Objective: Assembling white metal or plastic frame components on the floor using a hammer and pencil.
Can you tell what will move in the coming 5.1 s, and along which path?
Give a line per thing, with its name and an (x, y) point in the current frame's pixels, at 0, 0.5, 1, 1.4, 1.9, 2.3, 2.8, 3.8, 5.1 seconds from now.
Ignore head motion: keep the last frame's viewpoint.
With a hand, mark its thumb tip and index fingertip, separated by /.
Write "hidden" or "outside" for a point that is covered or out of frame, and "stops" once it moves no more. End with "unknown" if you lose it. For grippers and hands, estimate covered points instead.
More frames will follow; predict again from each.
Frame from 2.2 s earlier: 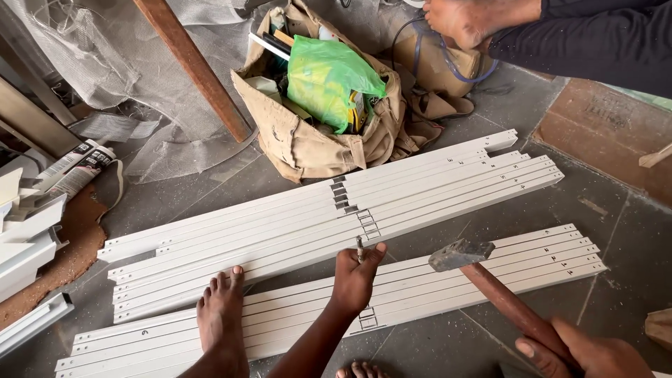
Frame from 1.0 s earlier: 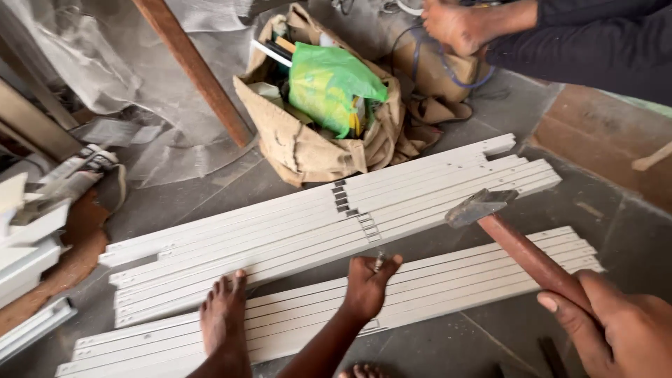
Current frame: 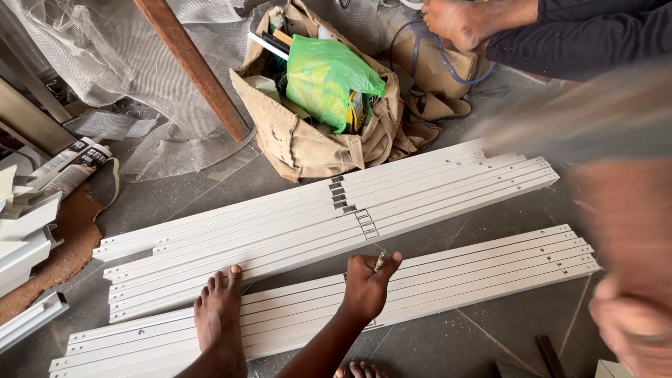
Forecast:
wooden-handled hammer: (628, 200) (540, 225) (548, 233) (514, 260) (470, 265) (477, 268) (472, 267) (545, 193) (486, 273)
thin chisel with yellow shaft: (379, 262) (370, 258) (384, 266) (361, 251) (366, 253) (365, 251) (367, 248) (373, 253) (368, 259)
left hand: (398, 252)/(373, 286) (390, 247)/(368, 276) (412, 266)/(398, 287) (387, 248)/(369, 277) (390, 250)/(368, 278) (388, 248)/(371, 278) (389, 246)/(375, 277) (394, 253)/(375, 278) (394, 257)/(373, 286)
right hand: (521, 301)/(536, 294) (543, 281)/(552, 274) (572, 293)/(583, 298) (551, 312)/(558, 308) (513, 313)/(524, 310) (518, 320)/(530, 315) (512, 317)/(525, 315) (547, 263)/(553, 257) (528, 326)/(536, 313)

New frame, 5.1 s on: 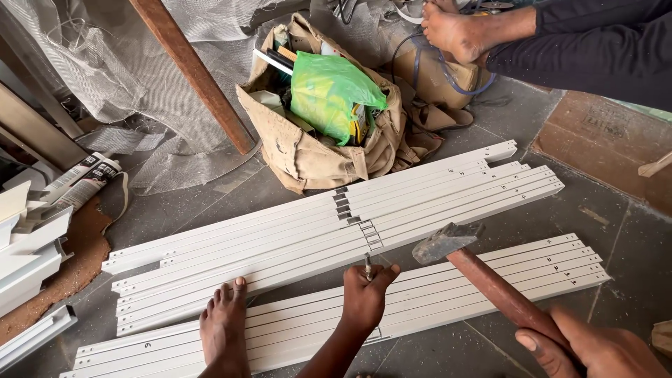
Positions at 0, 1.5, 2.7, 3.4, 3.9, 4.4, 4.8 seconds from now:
wooden-handled hammer: (487, 283) (534, 258) (513, 268) (496, 308) (495, 309) (504, 290) (562, 256)
thin chisel with yellow shaft: (369, 270) (382, 280) (367, 286) (369, 281) (375, 281) (399, 296) (412, 291)
left hand: (394, 268)/(374, 297) (407, 278)/(380, 303) (394, 284)/(371, 308) (398, 276)/(373, 305) (403, 277)/(380, 305) (249, 298)/(239, 277) (246, 296)/(242, 270)
right hand: (530, 337)/(539, 325) (561, 310)/(571, 301) (552, 331)/(548, 305) (536, 365)/(554, 359) (535, 365)/(553, 360) (535, 357)/(549, 348) (522, 341)/(533, 330)

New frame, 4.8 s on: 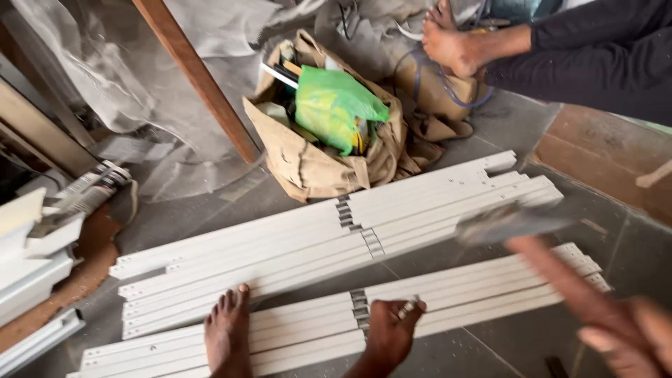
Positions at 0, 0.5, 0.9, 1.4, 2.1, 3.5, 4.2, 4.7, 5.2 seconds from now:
wooden-handled hammer: (550, 273) (535, 287) (523, 305) (520, 314) (497, 323) hidden (530, 302) hidden hidden
thin chisel with yellow shaft: (406, 309) (382, 304) (388, 316) (374, 312) (382, 315) (394, 302) (383, 315) (365, 311) (368, 314)
left hand: (240, 314)/(237, 287) (245, 310)/(243, 286) (244, 318)/(240, 295) (243, 316)/(236, 296) (246, 311)/(238, 295) (242, 326)/(238, 304) (238, 301)/(227, 294) (290, 325)/(266, 304) (389, 309)/(371, 340)
right hand: (513, 360)/(525, 348) (574, 350)/(583, 341) (533, 372)/(551, 366) (570, 374)/(585, 363) outside/(572, 375) unknown

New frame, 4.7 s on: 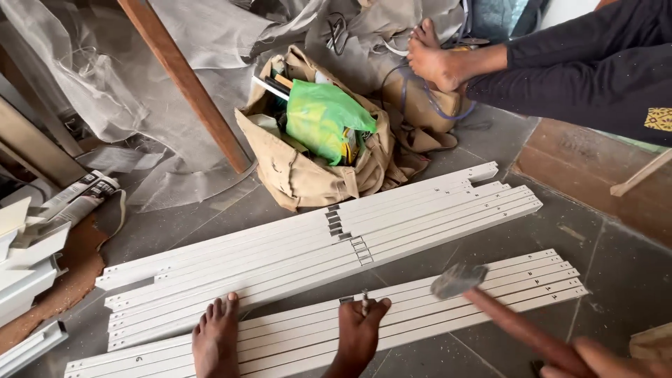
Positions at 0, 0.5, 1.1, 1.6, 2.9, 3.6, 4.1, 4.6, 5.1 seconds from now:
wooden-handled hammer: hidden hidden (432, 322) (459, 332) (478, 297) (468, 339) (468, 338) (450, 301) (467, 329)
thin chisel with yellow shaft: (365, 305) (370, 306) (364, 311) (356, 307) (356, 306) (341, 306) (339, 306) (366, 308) (342, 296)
left hand: (293, 319)/(269, 298) (391, 301)/(373, 331) (382, 307)/(377, 333) (379, 296)/(364, 328) (378, 294)/(364, 329) (353, 278)/(352, 310) (351, 276)/(347, 311) (384, 297)/(378, 331) (358, 273)/(350, 309)

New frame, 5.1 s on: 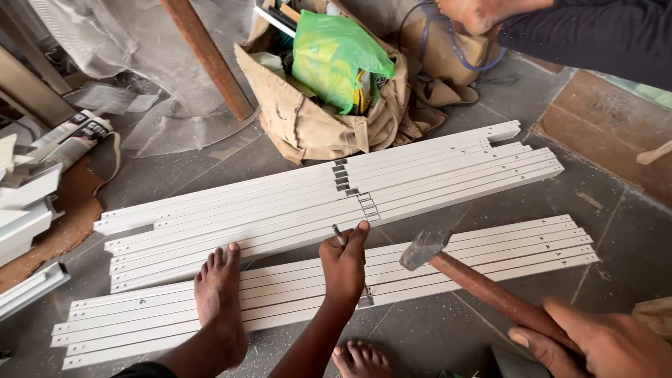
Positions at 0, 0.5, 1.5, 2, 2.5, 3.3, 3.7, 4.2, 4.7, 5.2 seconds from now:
wooden-handled hammer: (472, 283) (474, 286) (492, 289) (507, 282) (507, 284) (490, 266) (513, 285) (502, 289) (542, 241) (493, 281)
thin chisel with yellow shaft: (345, 247) (348, 244) (405, 256) (353, 245) (356, 244) (411, 247) (346, 245) (352, 237) (399, 233) (295, 240)
left hand: (363, 224)/(354, 260) (367, 219)/(357, 255) (413, 252)/(410, 270) (369, 215)/(357, 250) (376, 218)/(363, 253) (431, 245)/(410, 271) (365, 218)/(357, 248) (373, 214)/(355, 248) (415, 226)/(400, 254) (294, 203)/(291, 229)
right hand: (523, 337)/(543, 331) (523, 342)/(545, 337) (531, 350)/(549, 347) (539, 349)/(551, 337) (539, 350)/(551, 339) (534, 330)/(558, 335) (546, 351)/(557, 338) (532, 352)/(547, 342) (509, 310)/(526, 309) (521, 342)/(532, 332)

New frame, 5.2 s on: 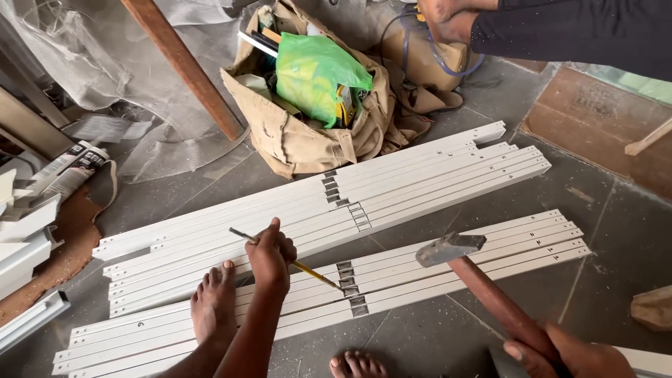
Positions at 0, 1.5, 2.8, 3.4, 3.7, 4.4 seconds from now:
wooden-handled hammer: (484, 287) (485, 287) (474, 302) stops
thin chisel with yellow shaft: (284, 257) (321, 247) (346, 230) stops
left hand: (281, 221)/(278, 247) (332, 207)/(322, 240) (363, 216)/(351, 250) stops
right hand: (514, 348)/(526, 337) (523, 348)/(531, 337) (511, 358)/(522, 350) stops

